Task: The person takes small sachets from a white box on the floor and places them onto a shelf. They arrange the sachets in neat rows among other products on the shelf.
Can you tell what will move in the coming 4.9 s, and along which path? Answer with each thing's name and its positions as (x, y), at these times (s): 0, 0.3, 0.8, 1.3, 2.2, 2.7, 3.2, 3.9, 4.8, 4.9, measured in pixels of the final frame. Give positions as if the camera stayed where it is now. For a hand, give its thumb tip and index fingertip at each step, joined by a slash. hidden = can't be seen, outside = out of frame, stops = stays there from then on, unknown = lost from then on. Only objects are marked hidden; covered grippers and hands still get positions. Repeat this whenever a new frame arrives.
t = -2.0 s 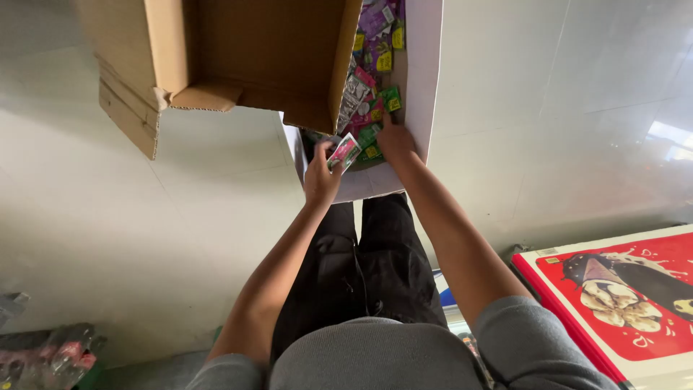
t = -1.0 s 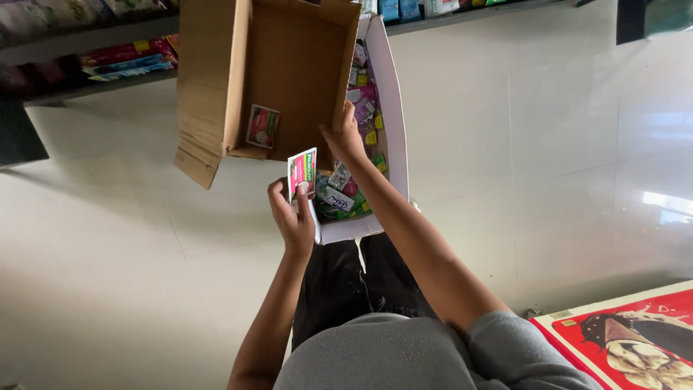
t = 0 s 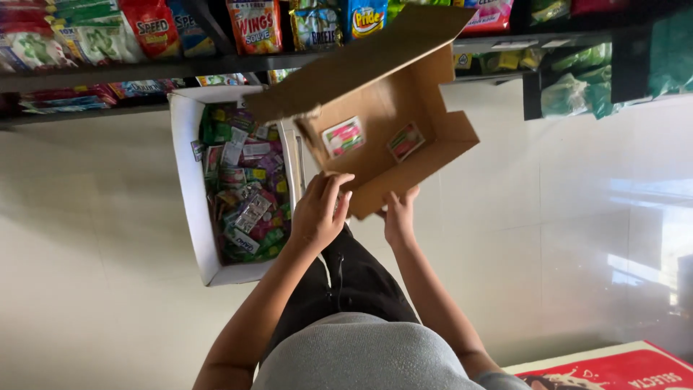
brown cardboard box: (374, 114) (384, 52) (353, 34) (355, 46) stops
pink Palmolive sachet: hidden hidden hidden hidden hidden hidden (257, 169) (300, 124) (331, 41) (331, 41)
pink Palmolive sachet: hidden hidden hidden hidden hidden hidden hidden (260, 165) (332, 3) (332, 3)
pink Palmolive sachet: hidden hidden hidden hidden hidden hidden hidden hidden (301, 93) (303, 18)
left hand: (347, 192)/(348, 175) (344, 178)/(342, 159) (310, 154)/(301, 138) (299, 161)/(290, 147) (218, 207)/(206, 192) (219, 170)/(216, 165) (230, 172)/(224, 166) (257, 171)/(254, 161) (305, 122)/(296, 113) (297, 115)/(293, 110)
right hand: (388, 193)/(404, 180) (367, 115)/(391, 109) (321, 76)/(336, 80) (339, 77)/(341, 83) (268, 188)/(268, 182) (259, 194)/(257, 187) (264, 183)/(264, 175) (282, 122)/(285, 123) (312, 92)/(312, 95) (338, 60)/(335, 59)

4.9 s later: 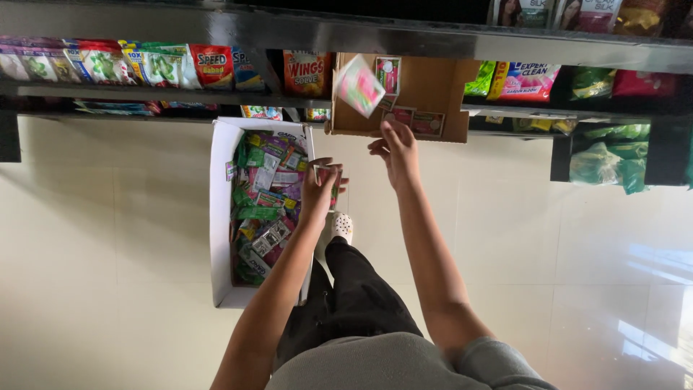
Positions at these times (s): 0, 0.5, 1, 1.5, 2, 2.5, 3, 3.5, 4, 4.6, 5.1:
pink Palmolive sachet: (358, 85) (384, 73) hidden hidden hidden hidden hidden hidden hidden hidden hidden
pink Palmolive sachet: (329, 186) (370, 107) (386, 77) (386, 77) (386, 77) hidden hidden hidden hidden hidden hidden
pink Palmolive sachet: hidden hidden hidden hidden hidden (288, 213) (387, 132) (382, 96) (382, 96) (382, 96) hidden
left hand: (337, 171)/(333, 163) (335, 164)/(331, 151) (328, 206)/(329, 202) (279, 235)/(274, 232) (258, 206)/(258, 190) (267, 214)/(266, 210) (266, 214)/(268, 215) (337, 168)/(333, 152) (282, 256)/(268, 248) (270, 249)/(250, 254) (292, 263)/(290, 258)
right hand: (384, 127)/(381, 124) (379, 136)/(373, 134) (344, 196)/(340, 200) (321, 210)/(318, 215) (297, 210)/(292, 212) (279, 210)/(285, 196) (355, 155)/(369, 140) (363, 148)/(362, 136) (331, 207)/(327, 204) (286, 233)/(283, 235) (277, 233)/(273, 235)

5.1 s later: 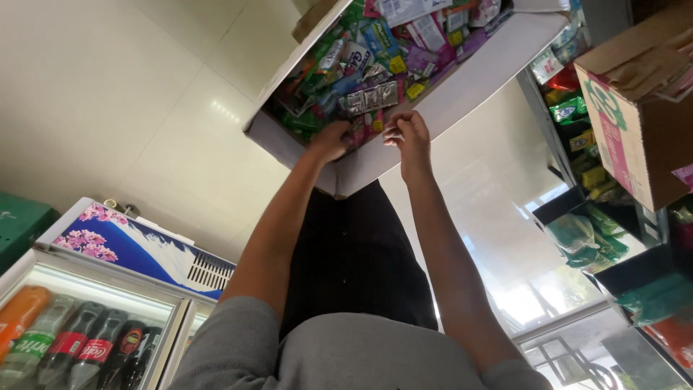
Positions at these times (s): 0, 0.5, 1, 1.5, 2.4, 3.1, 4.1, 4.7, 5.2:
pink Palmolive sachet: hidden hidden (338, 76) (332, 105) (399, 138) (414, 135) (407, 135) (410, 135) (396, 138)
pink Palmolive sachet: hidden hidden hidden hidden hidden hidden (324, 47) (330, 40) (358, 112)
left hand: (350, 143)/(349, 134) (316, 105)/(311, 94) (344, 119)/(348, 101) (345, 118)/(344, 110) (362, 128)/(355, 118) (313, 97)/(288, 78) (357, 158)/(367, 125) (343, 75)/(341, 56) (350, 111)/(356, 108)
right hand: (400, 120)/(394, 119) (385, 129)/(378, 127) (387, 133)/(380, 131) (384, 138)/(384, 131) (405, 143)/(409, 134) (423, 141)/(427, 134) (417, 140)/(418, 133) (419, 139)/(419, 132) (414, 136)/(415, 119)

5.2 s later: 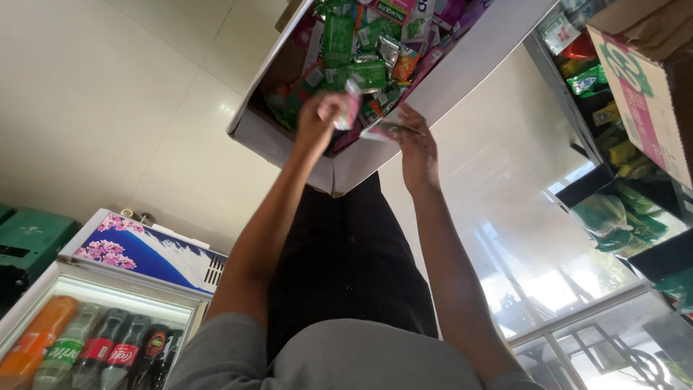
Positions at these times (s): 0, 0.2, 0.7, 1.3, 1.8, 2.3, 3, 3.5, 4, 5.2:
pink Palmolive sachet: (388, 131) (382, 161) (403, 153) (408, 153) (442, 134) (492, 112) hidden hidden (490, 88) (493, 78)
pink Palmolive sachet: (348, 106) (381, 139) (413, 132) (422, 133) (462, 112) (506, 83) (450, 128) (448, 129) (484, 62) (491, 46)
green sachet strip: (361, 76) (361, 76) (361, 76) (326, 88) (328, 75) (328, 75) hidden hidden hidden hidden
left hand: (340, 105)/(346, 103) (356, 141)/(361, 135) (360, 134)/(352, 114) (324, 87)/(297, 64) (376, 119)/(372, 92) (349, 90)/(347, 68) (423, 89)/(405, 70) (339, 95)/(315, 81) (462, 28)/outside (382, 93)/(367, 77)
right hand: (408, 127)/(407, 109) (390, 136)/(388, 131) (433, 131)/(430, 130) (436, 134)/(435, 131) (475, 123)/(476, 117) (523, 89)/(521, 79) (456, 120)/(447, 109) (452, 119)/(446, 109) (502, 62)/(503, 54) (507, 43)/(505, 45)

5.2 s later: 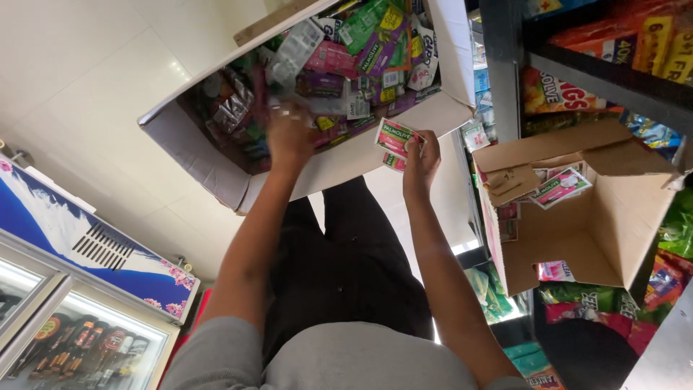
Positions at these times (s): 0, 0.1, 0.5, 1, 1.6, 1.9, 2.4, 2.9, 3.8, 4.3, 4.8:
pink Palmolive sachet: (395, 161) (395, 162) (401, 160) (398, 160) (380, 157) hidden hidden hidden hidden (393, 180) (393, 174)
pink Palmolive sachet: (396, 138) (397, 137) (400, 137) (400, 137) (381, 127) (331, 146) (305, 158) (334, 152) (387, 140) (393, 138) (394, 132)
pink Palmolive sachet: hidden hidden hidden hidden (318, 87) (317, 108) (303, 135) (285, 170) (380, 158) (385, 155) (384, 148)
bunch of purple and green sachets: hidden hidden hidden (343, 60) (289, 103) (283, 121) (266, 153) (233, 109) stops
left hand: (308, 133)/(299, 113) (334, 129)/(325, 113) (381, 66)/(410, 30) (334, 79)/(357, 77) (298, 119)/(291, 108) (294, 142)/(282, 131) (254, 177)/(236, 153) (267, 168)/(264, 152) (352, 109)/(344, 102) (342, 89)/(355, 73) (311, 117)/(312, 104)
right hand: (412, 139)/(411, 139) (413, 139)/(412, 139) (418, 139)/(417, 137) (415, 140)/(414, 136) (399, 129)/(400, 122) (340, 150)/(335, 122) (315, 161)/(318, 151) (317, 194)/(304, 189) (394, 160)/(400, 157) (397, 158)/(404, 150) (397, 154)/(405, 147)

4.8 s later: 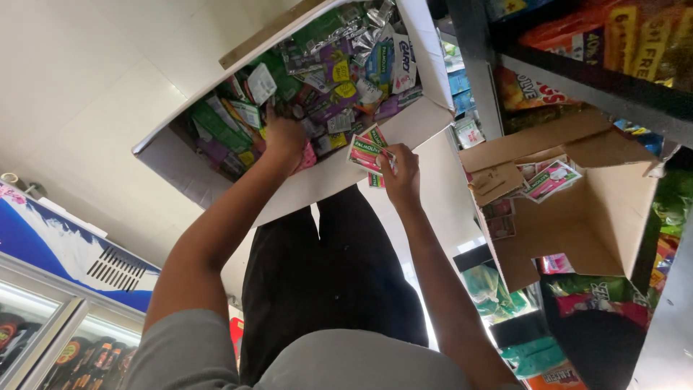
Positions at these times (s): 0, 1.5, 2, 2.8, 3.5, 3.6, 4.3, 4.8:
pink sachet strip: hidden (345, 39) (345, 39) (342, 35) (319, 37) (319, 37) (319, 37) hidden
left hand: (295, 129)/(296, 117) (323, 84)/(312, 53) (307, 93)/(298, 75) (346, 94)/(364, 71) (370, 81)/(381, 63) (362, 74)/(363, 67) (324, 88)/(339, 82) (295, 101)/(300, 91)
right hand: (379, 158)/(386, 151) (388, 154)/(394, 154) (385, 153)/(390, 152) (389, 149)/(395, 152) (391, 151)/(396, 154) (391, 152)/(395, 154) stops

